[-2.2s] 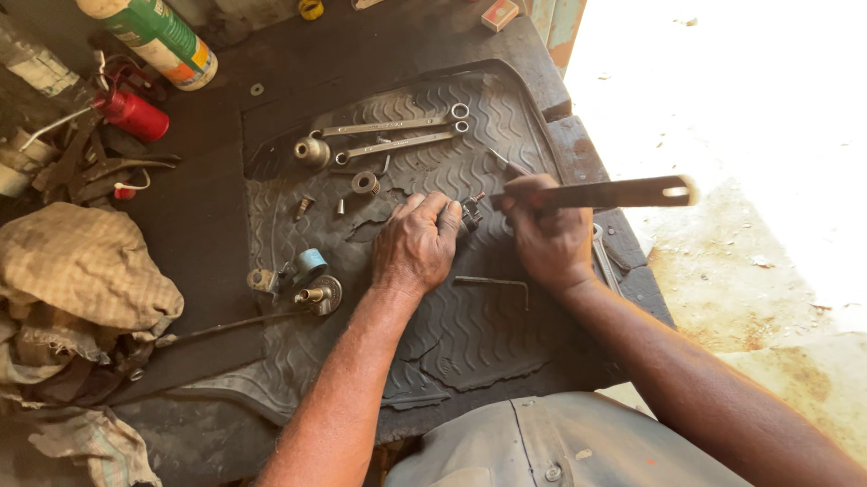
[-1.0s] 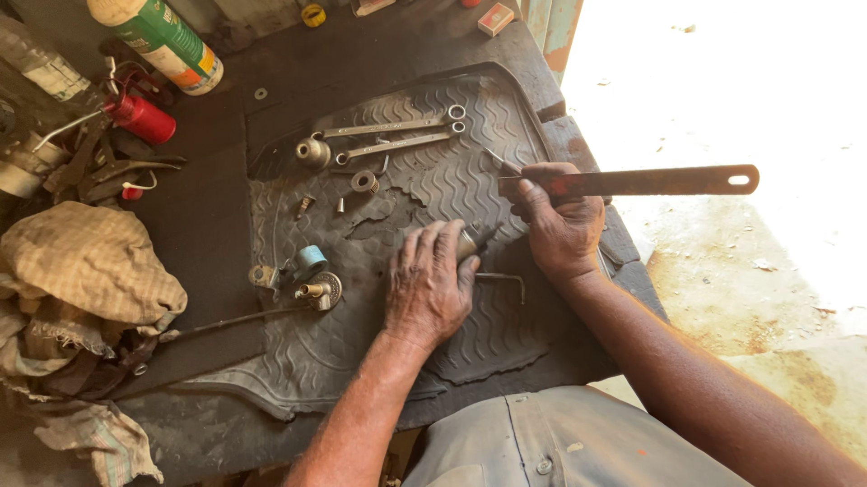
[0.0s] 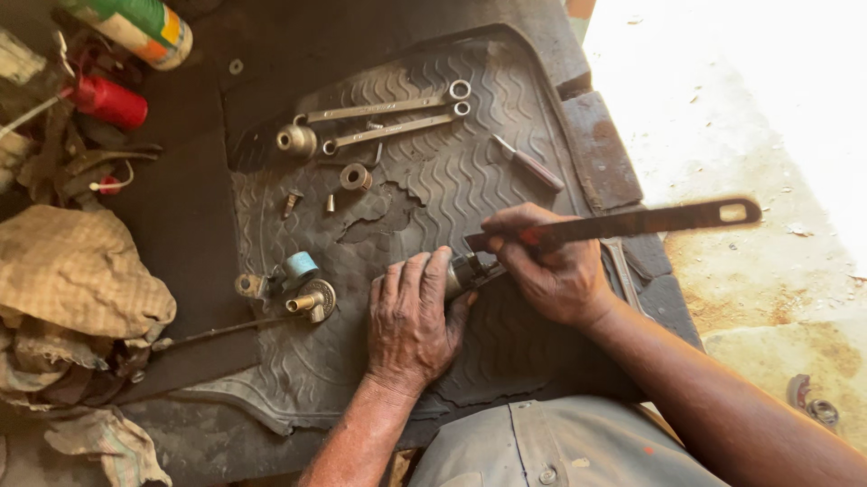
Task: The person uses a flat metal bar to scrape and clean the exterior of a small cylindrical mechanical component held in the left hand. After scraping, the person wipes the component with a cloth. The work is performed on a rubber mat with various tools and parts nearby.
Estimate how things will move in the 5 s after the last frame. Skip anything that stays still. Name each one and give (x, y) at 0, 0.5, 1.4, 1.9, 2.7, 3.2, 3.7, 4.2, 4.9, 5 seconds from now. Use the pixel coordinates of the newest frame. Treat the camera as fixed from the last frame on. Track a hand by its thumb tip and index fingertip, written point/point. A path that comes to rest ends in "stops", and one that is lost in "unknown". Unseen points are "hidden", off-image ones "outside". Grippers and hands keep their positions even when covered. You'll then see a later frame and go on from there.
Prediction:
flat metal blade with red paint: (612, 226) (563, 296) (603, 198) (607, 225) (619, 258) (609, 222) (600, 210) (593, 212) (600, 186) (597, 182)
cylindrical metal solenoid: (458, 276) (456, 281) (453, 290) stops
left hand: (471, 294)/(443, 246) (470, 297)/(443, 249) (473, 303)/(446, 260) (471, 303)/(445, 267) stops
right hand: (500, 240)/(492, 225) (500, 243)/(490, 237) (524, 241)/(523, 226) (527, 257)/(532, 243) (529, 266)/(547, 261) (527, 252)/(542, 244) (517, 249)/(528, 246) (545, 206)/(550, 211) (488, 243)/(490, 228) (481, 242)/(484, 229)

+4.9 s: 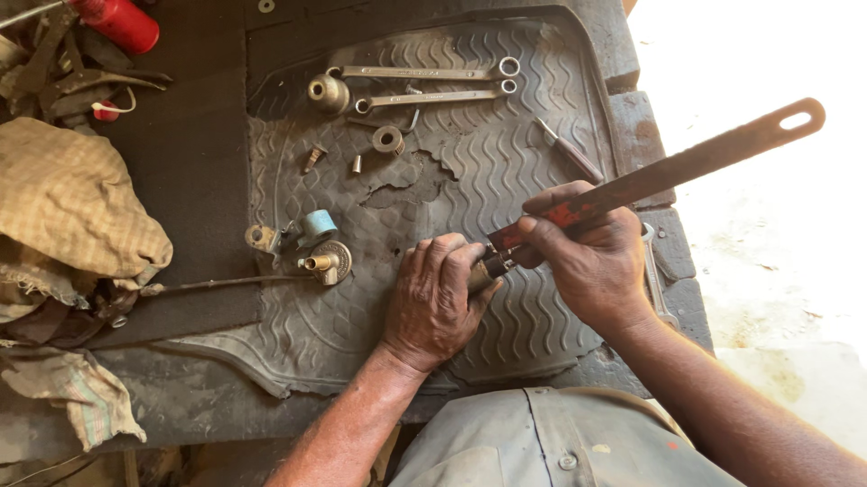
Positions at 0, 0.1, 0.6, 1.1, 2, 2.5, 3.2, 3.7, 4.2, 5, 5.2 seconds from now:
flat metal blade with red paint: (656, 177) (654, 173) (599, 199) (657, 177) (735, 126) (630, 160) (642, 158) (630, 130) (612, 156) (650, 171) (684, 178)
right hand: (527, 222)/(530, 208) (521, 221)/(525, 207) (519, 204)/(527, 202) (519, 226)/(527, 212) (594, 176)/(595, 163) (509, 225)/(515, 213) (514, 222)/(519, 211) (539, 177)/(545, 167) (506, 228)/(509, 218) (540, 208)/(547, 199) (567, 201)/(570, 190)

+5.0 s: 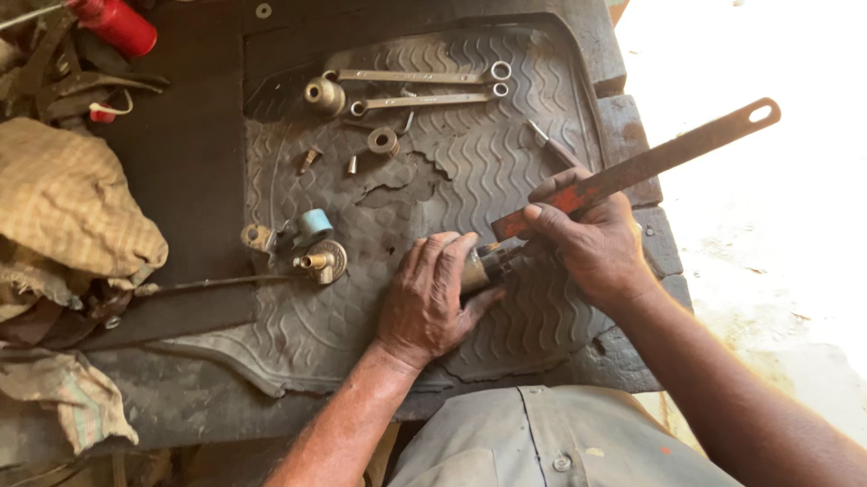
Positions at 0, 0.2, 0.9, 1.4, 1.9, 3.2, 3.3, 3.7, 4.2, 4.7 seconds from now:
flat metal blade with red paint: (637, 169) (668, 176) (662, 200) (660, 201) (659, 204) (657, 219) (654, 205) (662, 219) (682, 217) (675, 191)
cylindrical metal solenoid: (474, 271) (474, 263) (476, 248) stops
left hand: (496, 288)/(469, 234) (498, 282)/(475, 228) (497, 271)/(474, 220) stops
right hand: (531, 206)/(537, 197) (557, 199)/(560, 188) (537, 214)/(544, 205) (533, 216)/(539, 209) (532, 215)/(539, 208) (530, 221)/(537, 211) (532, 220)/(539, 210) (536, 222)/(544, 212) (551, 208)/(559, 197) (561, 196)/(566, 184)

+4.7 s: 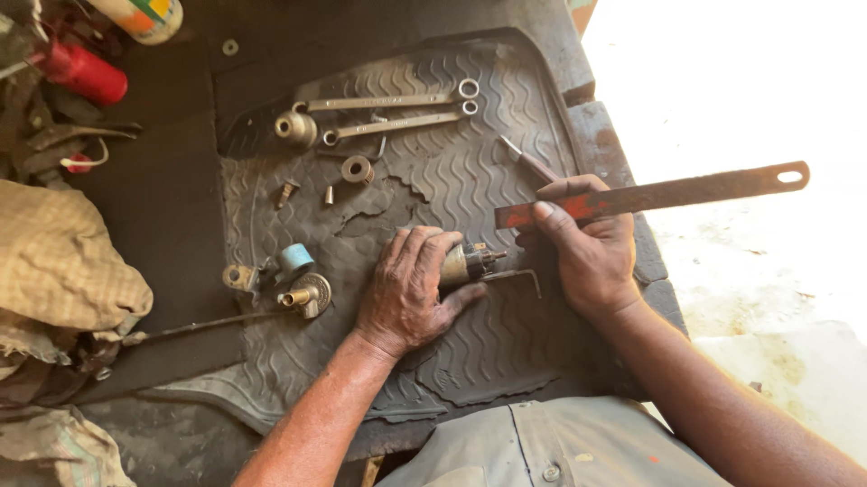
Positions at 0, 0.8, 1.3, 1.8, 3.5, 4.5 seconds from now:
flat metal blade with red paint: (650, 196) (574, 155) (482, 189) (450, 178) stops
cylindrical metal solenoid: (455, 266) (494, 381) (463, 350) (471, 283) (484, 313) (514, 327)
large tan cloth: (62, 262) (62, 262) (62, 262) (62, 262) outside (217, 314)
left hand: (483, 292)/(455, 235) (456, 387)/(508, 337) (419, 327)/(489, 318) (443, 290)/(482, 255) outside (499, 332)/(514, 322)
right hand: (539, 209)/(543, 196) (504, 221)/(494, 193) (488, 218)/(483, 178) (467, 325)/(483, 251) (467, 336)/(476, 282) (480, 355)/(476, 316)

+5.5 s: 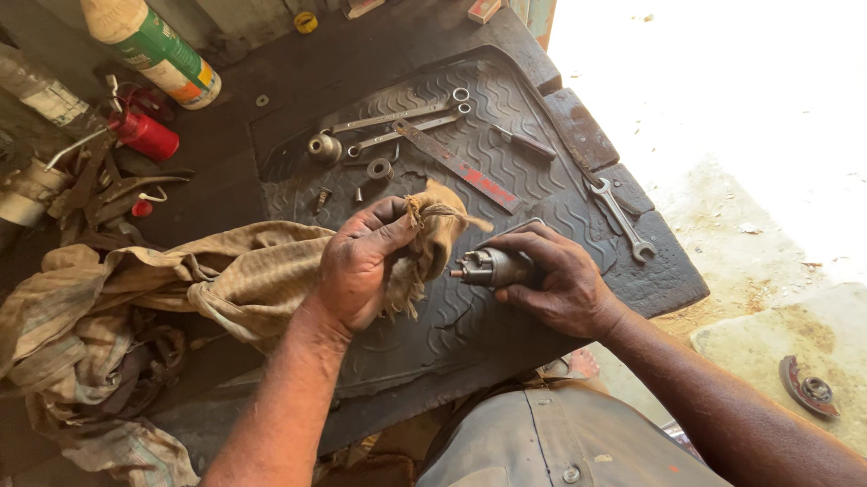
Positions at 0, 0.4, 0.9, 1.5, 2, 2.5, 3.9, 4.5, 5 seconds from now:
cylindrical metal solenoid: (497, 268) (519, 271) hidden hidden (542, 254) (539, 276) (549, 236) (538, 237) (528, 246)
large tan cloth: (257, 277) (271, 279) (274, 277) (267, 278) (257, 276) (294, 295) (308, 282) (306, 283) (290, 278)
left hand: (415, 218)/(432, 222) (456, 263)/(459, 254) (452, 280)/(457, 274) (452, 281)/(447, 272) (340, 240)/(364, 218) (392, 274)/(410, 250) (513, 229)/(505, 210) (494, 232)/(499, 227) (416, 234)/(418, 209)
right hand: (501, 298)/(494, 244) (499, 292)/(492, 246) (506, 311)/(485, 267) (510, 316)/(487, 265) (544, 283)/(548, 231) (559, 298)/(532, 258) (554, 215)/(531, 249) (546, 217)/(522, 255) (547, 222)/(517, 257)

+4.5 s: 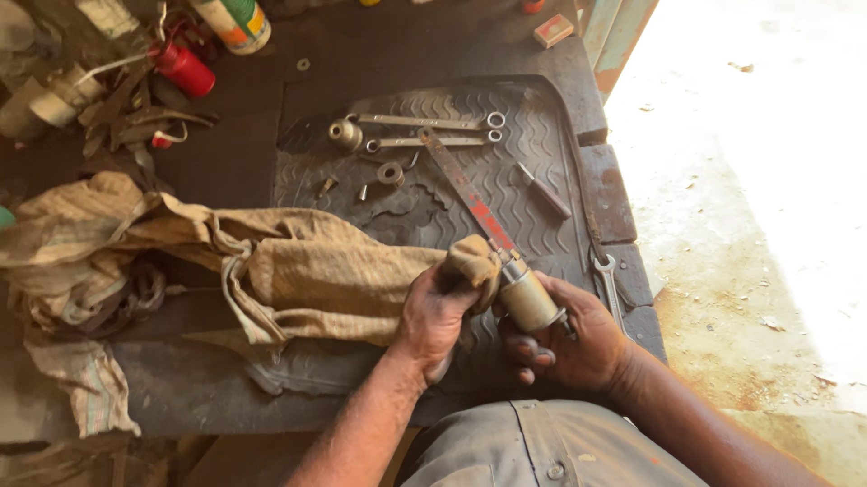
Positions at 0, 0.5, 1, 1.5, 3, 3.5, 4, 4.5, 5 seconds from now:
cylindrical metal solenoid: (524, 295) (511, 301) (503, 298) (488, 305) (512, 286) (511, 275) (515, 272) (515, 271) (525, 264)
large tan cloth: (284, 271) (270, 262) (280, 264) (259, 265) (252, 257) (278, 266) stops
left hand: (482, 277)/(490, 272) (405, 254)/(416, 229) (485, 269)/(464, 260) (358, 217)/(372, 216) (317, 206)/(341, 207) (194, 307)/(182, 268) unknown
right hand: (540, 276)/(502, 308) (537, 285)/(498, 308) (498, 307)/(478, 285) (499, 321)/(477, 299) (530, 288)/(493, 280) (533, 276)/(498, 268) (537, 271)/(502, 271) (537, 273)/(502, 270) (557, 258)/(515, 269)

